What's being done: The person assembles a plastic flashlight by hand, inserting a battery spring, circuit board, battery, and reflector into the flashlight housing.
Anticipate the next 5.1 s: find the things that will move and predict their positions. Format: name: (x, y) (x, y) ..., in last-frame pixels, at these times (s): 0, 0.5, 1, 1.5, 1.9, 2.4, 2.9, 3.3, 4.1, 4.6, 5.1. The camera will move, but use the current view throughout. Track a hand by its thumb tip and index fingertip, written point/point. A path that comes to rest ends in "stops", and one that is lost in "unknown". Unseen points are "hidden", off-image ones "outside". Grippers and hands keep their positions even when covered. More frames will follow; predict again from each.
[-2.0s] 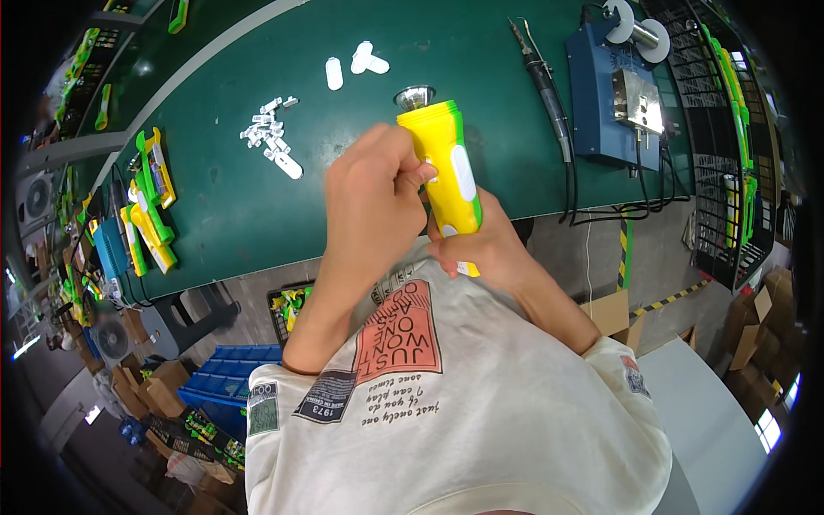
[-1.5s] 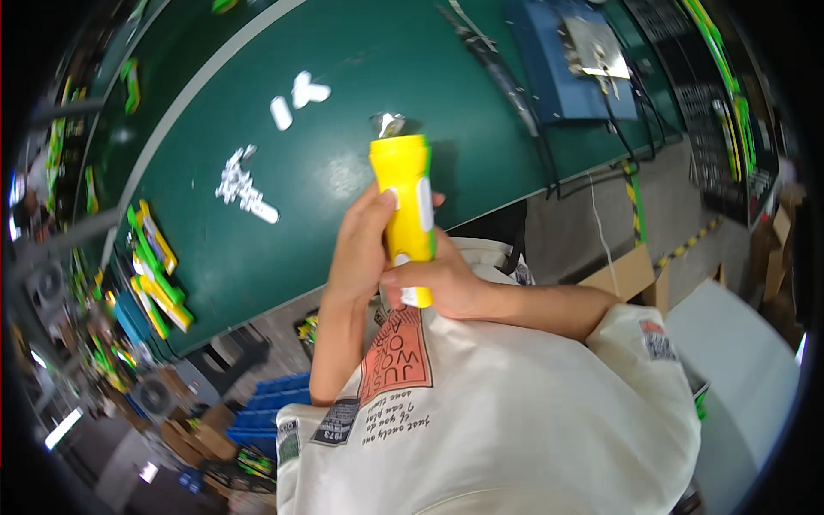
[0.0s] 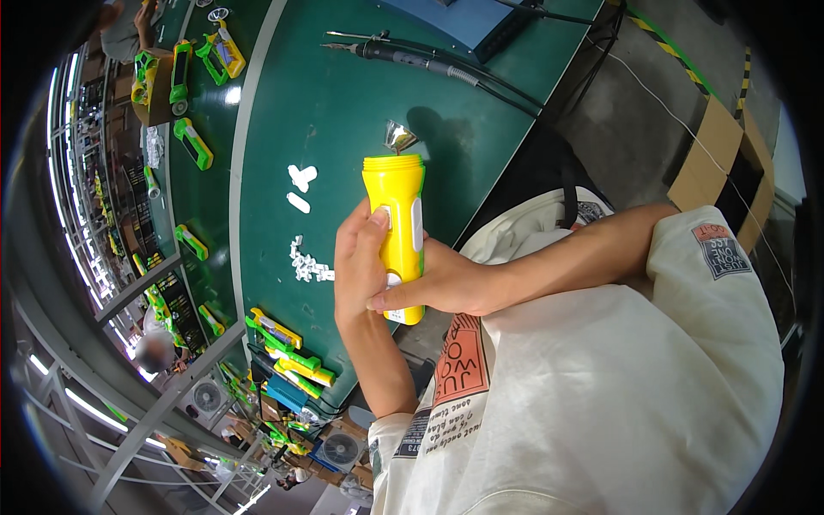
yellow and green flashlight: (399, 234) (402, 239) (396, 256) (252, 205) (185, 223) (184, 199) (182, 214) (187, 224) stops
green and yellow flashlight housing: hidden hidden hidden (205, 83) (205, 83) (205, 83) (205, 83) (205, 83) (205, 83) (205, 83) (202, 103)
left hand: (382, 210)/(406, 196) (387, 216)/(406, 197) (393, 284)/(349, 235) (262, 241)/(256, 226) (186, 229)/(201, 224) (202, 189)/(189, 200) (200, 208)/(189, 221) (347, 247)/(321, 247) (338, 208)/(325, 204) (228, 80)/(206, 105) (223, 92)/(207, 112)
right hand: (375, 307)/(362, 266) (397, 308)/(378, 262) (454, 274)/(429, 240) (428, 146)/(411, 116) (458, 146)/(451, 143) (462, 132)/(454, 131) (448, 141)/(442, 135) (434, 156)/(432, 149) (433, 152)/(434, 148) (438, 161)/(444, 158) (439, 159)/(443, 157)

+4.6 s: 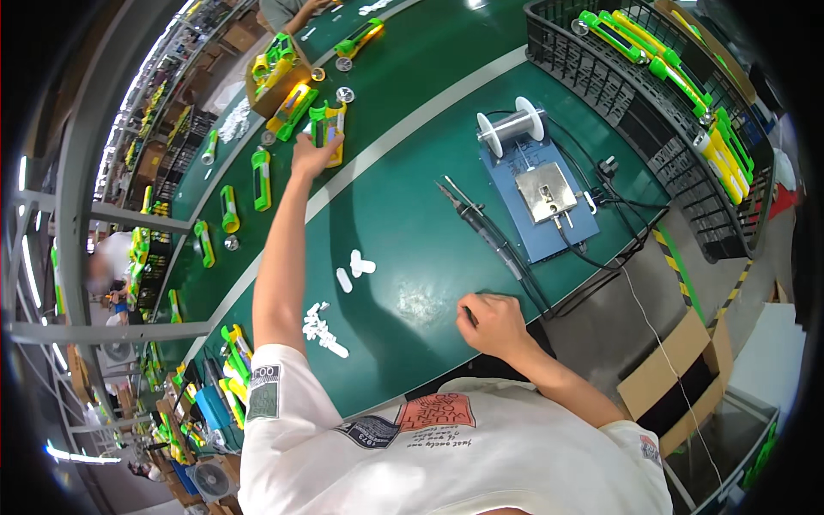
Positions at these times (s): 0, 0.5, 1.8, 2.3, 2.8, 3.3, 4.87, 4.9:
green and yellow flashlight housing: (327, 133) (316, 141) (404, 338) (402, 344) (413, 339) (414, 341) (426, 334) (428, 333)
left hand: (342, 137)/(309, 138) (331, 142)/(304, 143) (385, 339)/(394, 322) (396, 342)/(393, 319) (437, 364)/(411, 340) (438, 361)/(413, 338) (451, 359)/(412, 340) (453, 358)/(413, 340)
right hand: (464, 310)/(470, 311) (466, 310)/(470, 310) (445, 306)/(416, 303) (441, 307)/(420, 305) (441, 304)/(421, 304) (439, 307)/(419, 309) (422, 337)/(434, 303) (422, 338)/(436, 305)

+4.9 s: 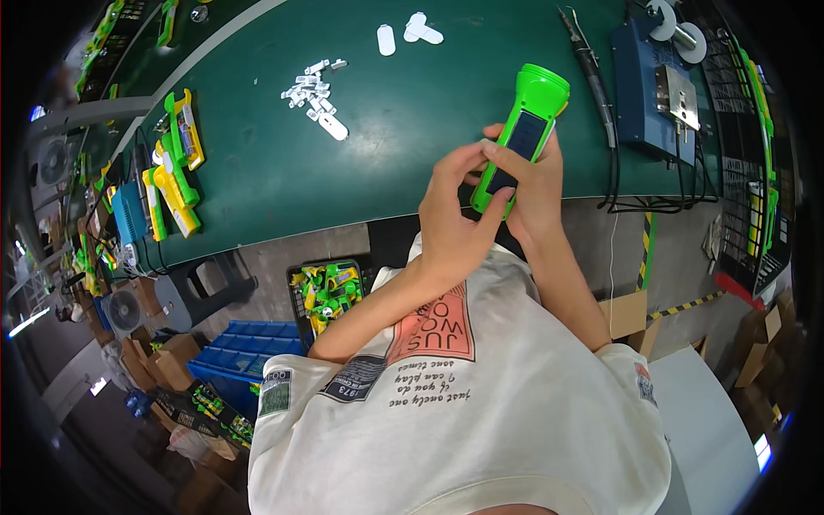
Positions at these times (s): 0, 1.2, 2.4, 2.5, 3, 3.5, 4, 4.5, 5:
green and yellow flashlight housing: (523, 139) (545, 156) (536, 169) (536, 172) (530, 170) (531, 171) (523, 185) (505, 206) (495, 212)
white oval plastic cover: (386, 40) (389, 45) (500, 138) (514, 147) (511, 156) (513, 148) (503, 171) (488, 208) (479, 212)
left hand: (502, 192)/(472, 143) (394, 53)/(389, 44) (488, 147)/(508, 111) (502, 157)/(519, 118) (506, 164)/(514, 126) (505, 164)/(505, 146) (501, 185)/(495, 167) (499, 161)/(500, 145) (487, 170)/(506, 147)
right hand: (485, 146)/(512, 118) (520, 179)/(528, 119) (515, 193)/(512, 135) (520, 201)/(508, 148) (510, 199)/(505, 144) (501, 205)/(514, 138) (504, 220)/(496, 157) (501, 254)/(475, 212) (489, 262)/(468, 225)

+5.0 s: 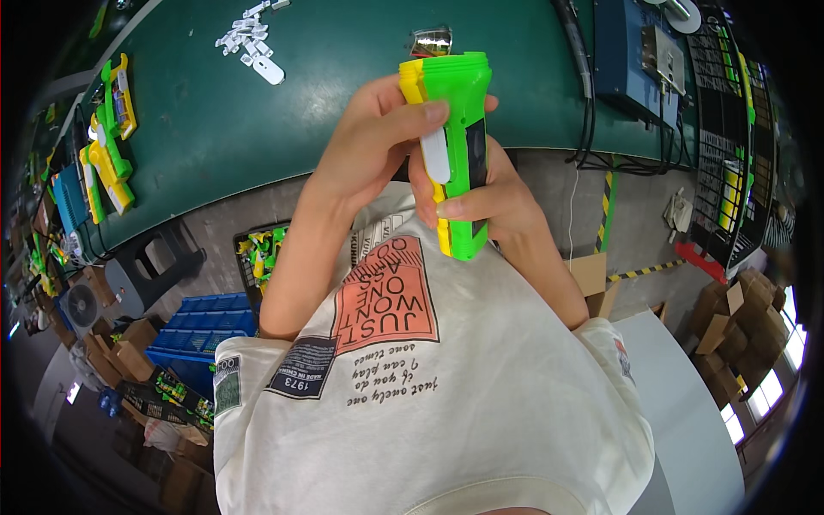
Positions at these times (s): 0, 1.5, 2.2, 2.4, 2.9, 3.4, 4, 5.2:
green and yellow flashlight housing: (455, 154) (439, 168) (437, 173) (439, 176) (452, 164) (492, 161) (489, 262) (435, 166)
white oval plastic cover: (435, 153) (431, 168) (428, 175) (430, 180) (435, 178) (452, 193) hidden (423, 152)
left hand: (447, 103)/(469, 84) (436, 78)/(459, 89) (372, 93)/(463, 82) (366, 106)/(456, 84) (468, 169)/(443, 133) (480, 212)/(463, 137) (484, 243)/(498, 168) (424, 109)/(439, 103)
right hand: (447, 214)/(421, 172) (421, 210)/(416, 179) (426, 212)/(416, 195) (418, 218)/(411, 192) (425, 235)/(414, 162) (418, 217)/(431, 158) (450, 241)/(464, 182) (412, 193)/(404, 183)

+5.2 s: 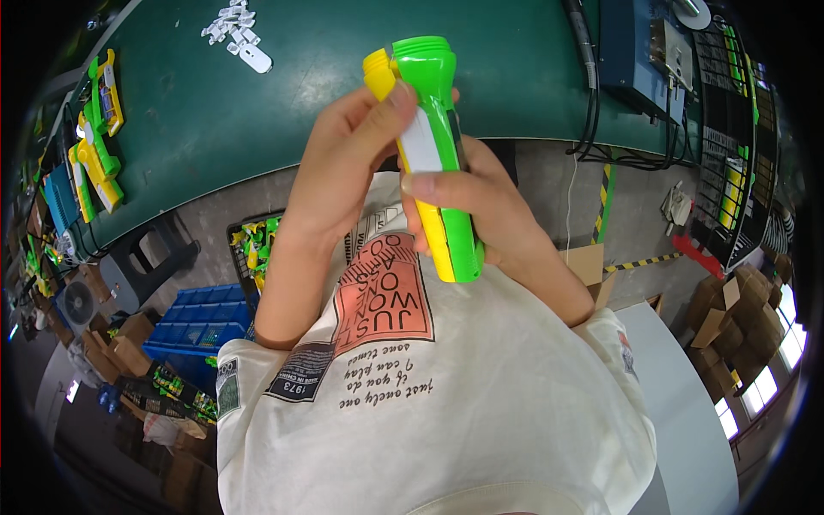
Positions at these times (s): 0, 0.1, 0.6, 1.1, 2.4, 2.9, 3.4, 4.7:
green and yellow flashlight housing: (433, 157) (438, 158) (435, 155) (445, 161) (435, 175) (429, 175) (427, 173) (425, 191)
white oval plastic cover: (420, 142) (429, 135) (425, 132) (435, 165) (424, 189) (418, 188) (415, 189) (423, 232)
left hand: (421, 95)/(438, 89) (403, 70)/(443, 82) (406, 61)/(425, 43) (392, 103)/(401, 58) (396, 139)/(447, 83) (409, 114)/(423, 76) (390, 113)/(403, 79) (408, 227)/(386, 91)
right hand: (407, 186)/(399, 174) (419, 166)/(401, 166) (427, 149)/(395, 159) (428, 222)/(412, 171) (433, 245)/(406, 197) (420, 235)/(399, 182) (402, 230)/(388, 183) (413, 256)/(390, 185)

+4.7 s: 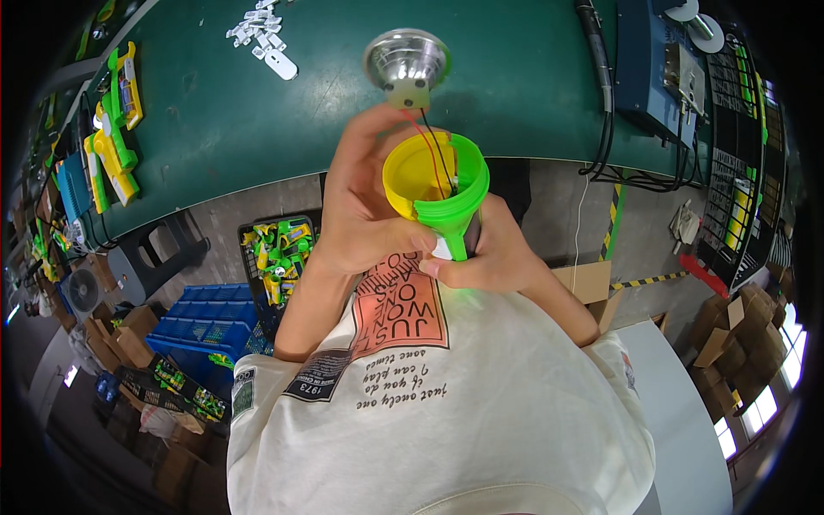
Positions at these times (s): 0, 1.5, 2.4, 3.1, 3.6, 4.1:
green and yellow flashlight housing: (444, 209) (464, 189) (448, 201) (415, 182) (426, 150) (424, 143)
white oval plastic cover: (440, 248) (448, 196) (442, 205) (415, 200) (432, 177) (425, 172)
left hand: (430, 244)/(411, 109) (473, 174)/(459, 137) (449, 200)/(466, 170) (429, 206)/(419, 149) (443, 184)/(431, 125) (429, 171)/(426, 115)
right hand: (429, 270)/(409, 200) (436, 227)/(436, 186) (437, 234)/(425, 210) (441, 224)/(453, 166) (455, 201)/(465, 140) (458, 193)/(457, 128)

